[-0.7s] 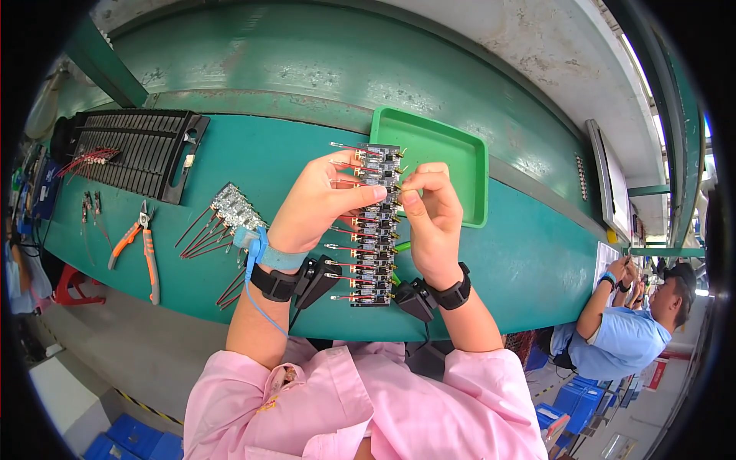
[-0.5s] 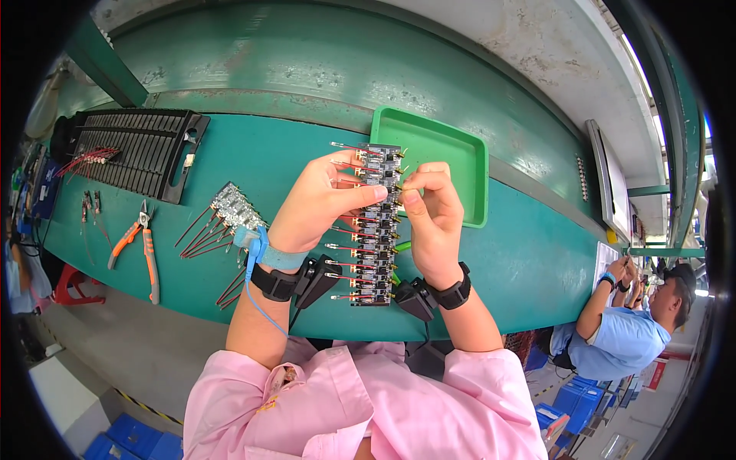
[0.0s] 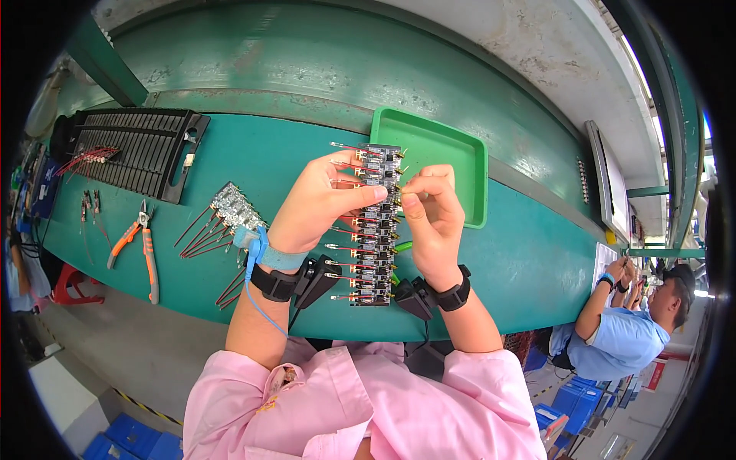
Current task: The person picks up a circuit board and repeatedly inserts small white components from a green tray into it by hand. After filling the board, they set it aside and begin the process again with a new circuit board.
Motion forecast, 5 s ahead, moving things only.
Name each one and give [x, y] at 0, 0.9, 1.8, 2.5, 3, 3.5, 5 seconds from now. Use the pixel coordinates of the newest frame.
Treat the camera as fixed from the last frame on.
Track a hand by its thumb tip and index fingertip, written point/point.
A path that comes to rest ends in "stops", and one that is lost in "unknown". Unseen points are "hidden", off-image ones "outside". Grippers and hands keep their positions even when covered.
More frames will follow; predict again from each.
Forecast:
long circuit board panel with red wires: [375, 224] [375, 226] [363, 203] [370, 212] stops
small white component: hidden hidden hidden [406, 189] [398, 195] [393, 196] [394, 202]
left hand: [384, 189]/[383, 172] [384, 189]/[386, 170] [366, 169]/[362, 153] [376, 178]/[374, 159] stops
right hand: [402, 197]/[407, 192] [409, 183]/[413, 179] [407, 191]/[405, 188] [413, 188]/[416, 185] [405, 197]/[410, 195] [402, 196]/[408, 193] [399, 209]/[402, 205]

